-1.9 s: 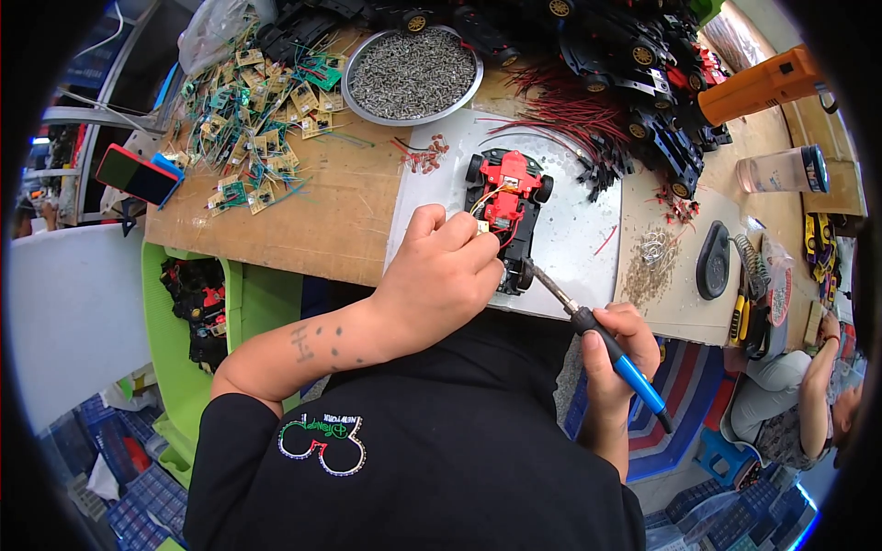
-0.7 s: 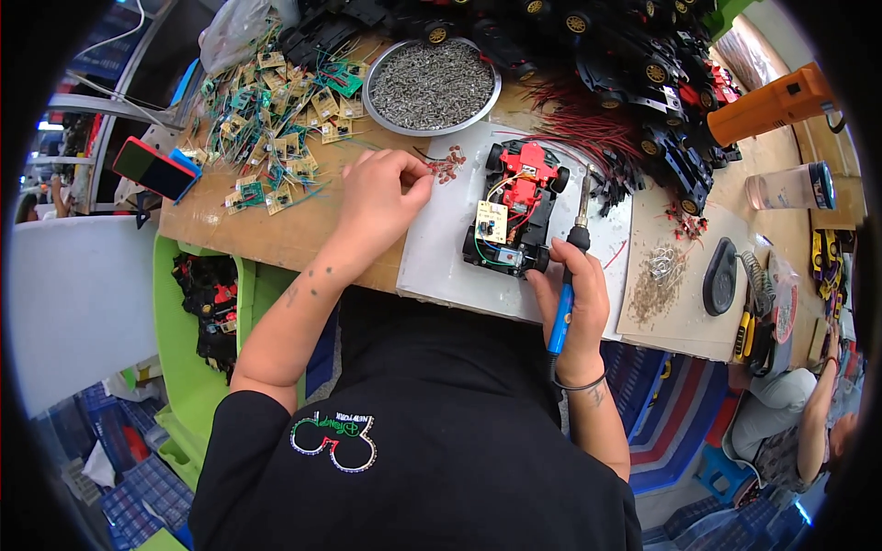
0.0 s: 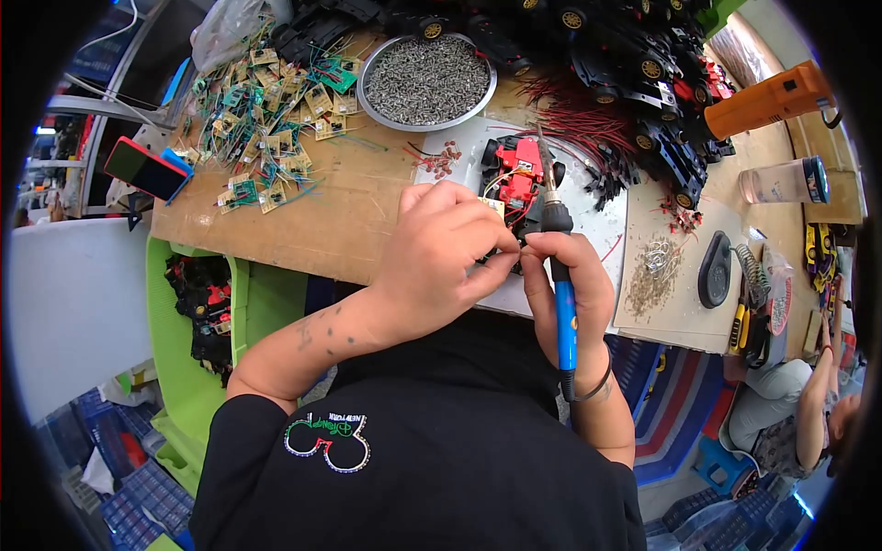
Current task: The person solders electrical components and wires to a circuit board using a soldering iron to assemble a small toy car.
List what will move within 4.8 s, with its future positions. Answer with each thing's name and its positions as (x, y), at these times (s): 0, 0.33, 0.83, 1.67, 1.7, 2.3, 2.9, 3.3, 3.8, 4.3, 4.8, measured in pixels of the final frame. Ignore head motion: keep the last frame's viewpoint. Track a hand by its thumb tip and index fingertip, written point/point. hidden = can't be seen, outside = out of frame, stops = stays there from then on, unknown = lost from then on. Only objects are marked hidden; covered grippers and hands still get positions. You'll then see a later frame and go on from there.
blue and black soldering iron: (561, 269) (580, 284) (586, 351) (593, 347) (592, 347) (600, 341) (600, 337) (597, 334) (593, 321) stops
left hand: (499, 256)/(502, 246) (501, 267)/(505, 259) (493, 266)/(498, 258) (497, 265)/(500, 259) (496, 265)/(500, 259) (491, 266)/(497, 257) (492, 265)/(500, 257) (496, 269)/(499, 262) (495, 275)/(501, 259) (295, 184)/(291, 176) (286, 184)/(288, 171)
right hand: (522, 258)/(531, 237) (546, 274)/(558, 248) (562, 341)/(576, 320) (569, 342)/(581, 321) (569, 341)/(581, 320) (579, 332)/(593, 310) (580, 328)/(594, 306) (576, 324)/(590, 301) (576, 319)/(588, 295) stops

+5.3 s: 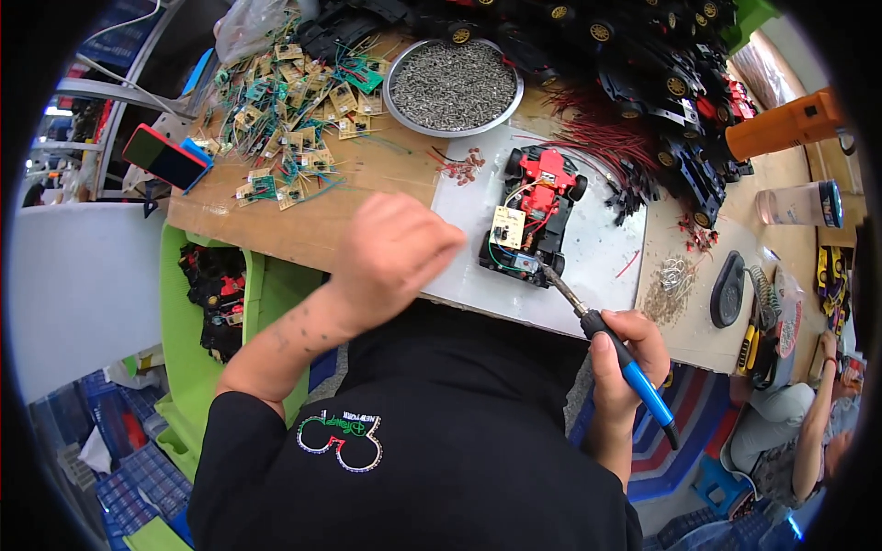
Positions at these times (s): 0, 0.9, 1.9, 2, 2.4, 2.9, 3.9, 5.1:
blue and black soldering iron: (613, 347) (601, 345) (635, 348) (650, 355) (750, 397) (767, 354) stops
small beige circuit board: (507, 227) (507, 227) (507, 227) (507, 227) (501, 230) (508, 250) (534, 241) (535, 237)
left hand: (447, 244)/(450, 237) (491, 279)/(493, 272) (499, 283)/(504, 272) (476, 256)/(474, 242) (467, 249)/(490, 219) (489, 269)/(501, 239) (508, 257)/(538, 237) (441, 102)/(439, 98)
right hand: (593, 336)/(606, 317) (577, 330)/(587, 314) (609, 337)/(622, 317) (628, 342)/(640, 324) (755, 366)/(763, 366) (745, 331)/(747, 318) (559, 282)/(552, 266) (534, 262)/(554, 222)

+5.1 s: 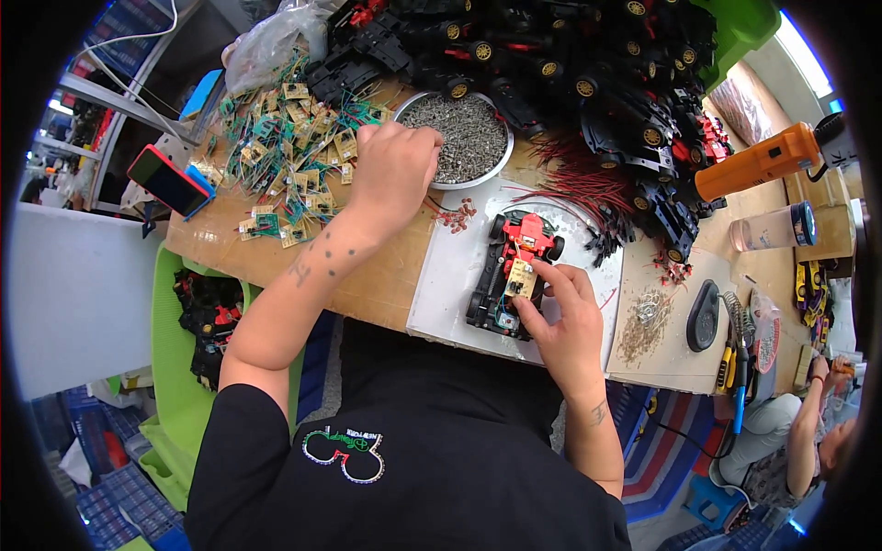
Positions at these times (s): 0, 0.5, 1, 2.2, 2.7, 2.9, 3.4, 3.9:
orange electric screwdriver: (755, 163) (755, 163) (747, 175) (681, 309) (684, 292) (680, 286) (661, 254) (649, 237)
left hand: (437, 153)/(436, 149) (521, 287)/(533, 272) (528, 286)/(525, 279) (521, 288)/(534, 275) (521, 295)/(522, 284) (517, 291)/(508, 277) (522, 304)/(505, 257) (517, 306)/(513, 257)
right hand: (520, 302)/(538, 266) (520, 302)/(537, 266) (706, 143)/(722, 136) (656, 294)/(633, 243) (671, 269)/(627, 222) (669, 264)/(621, 216) (647, 232)/(613, 196) (599, 205)/(590, 199)

